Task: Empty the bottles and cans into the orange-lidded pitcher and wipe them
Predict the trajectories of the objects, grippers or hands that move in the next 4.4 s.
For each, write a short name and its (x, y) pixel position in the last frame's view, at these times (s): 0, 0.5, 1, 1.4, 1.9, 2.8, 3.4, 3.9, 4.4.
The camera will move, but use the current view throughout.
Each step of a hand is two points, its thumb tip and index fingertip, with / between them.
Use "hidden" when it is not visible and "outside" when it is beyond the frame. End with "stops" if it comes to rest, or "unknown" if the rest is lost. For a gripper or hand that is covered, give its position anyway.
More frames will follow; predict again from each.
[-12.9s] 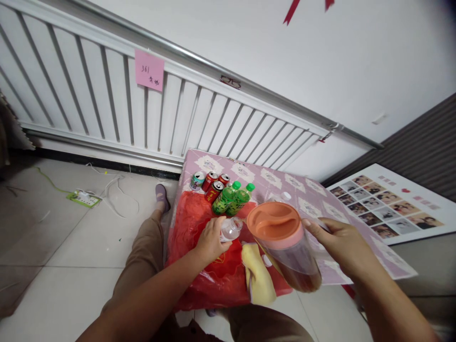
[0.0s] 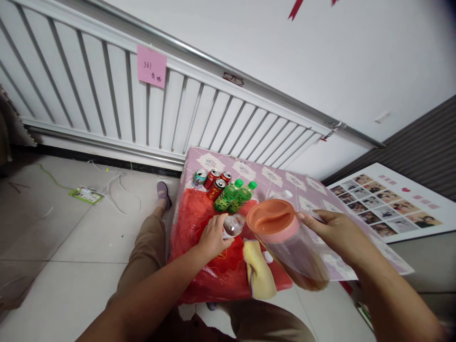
orange-lidded clear pitcher: hidden hidden (281, 243) (286, 237) (286, 220) (268, 217) stops
white bottle cap: (268, 256) (268, 256) (268, 256) (268, 256) (268, 256) (268, 256) (268, 258) (287, 263) (259, 244)

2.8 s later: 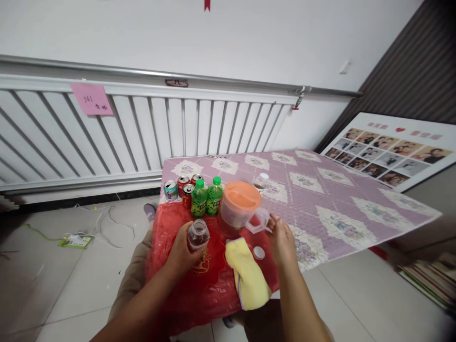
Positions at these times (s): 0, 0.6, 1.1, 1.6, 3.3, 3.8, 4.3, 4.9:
white bottle cap: (259, 253) (258, 252) (277, 253) (227, 243) (199, 224) stops
right hand: (275, 222)/(269, 220) (255, 253)/(257, 245) (273, 253)/(275, 250) (227, 246)/(229, 235) (194, 226)/(204, 207) (193, 226)/(196, 214) (198, 231)/(200, 214) (199, 229)/(200, 214)

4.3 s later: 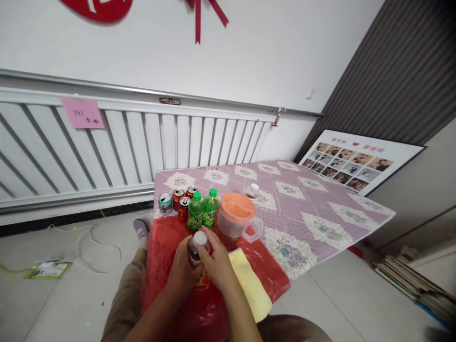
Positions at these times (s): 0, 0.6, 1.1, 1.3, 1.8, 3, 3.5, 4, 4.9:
yellow cloth: (249, 285) (249, 285) (249, 285) (249, 285) (249, 285) (232, 252) (207, 237) (213, 262) (212, 258)
right hand: (200, 245)/(200, 227) (200, 242)/(200, 227) (196, 241)/(202, 229) (199, 241)/(200, 228) (202, 243)/(205, 230) (233, 254)/(232, 233) (208, 237)/(204, 221) (211, 256)/(214, 242) (210, 253)/(215, 239)

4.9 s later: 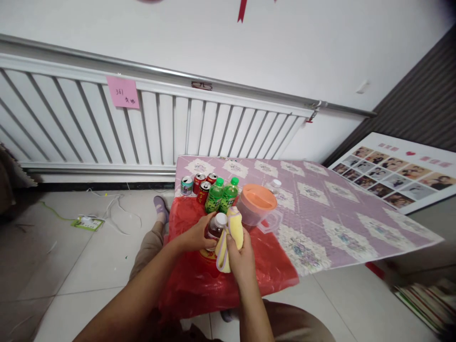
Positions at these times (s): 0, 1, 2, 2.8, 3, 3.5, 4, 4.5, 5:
yellow cloth: (230, 238) (231, 238) (227, 240) (217, 245) (218, 253) (215, 248) (230, 244) (231, 247) (226, 248)
left hand: (218, 244)/(217, 213) (220, 241)/(211, 218) (217, 241)/(213, 220) (218, 242)/(215, 221) (218, 241)/(215, 220) (217, 240)/(215, 221) (218, 242)/(214, 220) (219, 239)/(210, 218) (212, 243)/(207, 223)
right hand: (229, 233)/(233, 223) (229, 233)/(234, 223) (226, 237)/(232, 227) (221, 256)/(217, 240) (228, 266)/(222, 246) (223, 263)/(217, 241) (232, 242)/(237, 227) (230, 242)/(235, 231) (225, 240)/(228, 232)

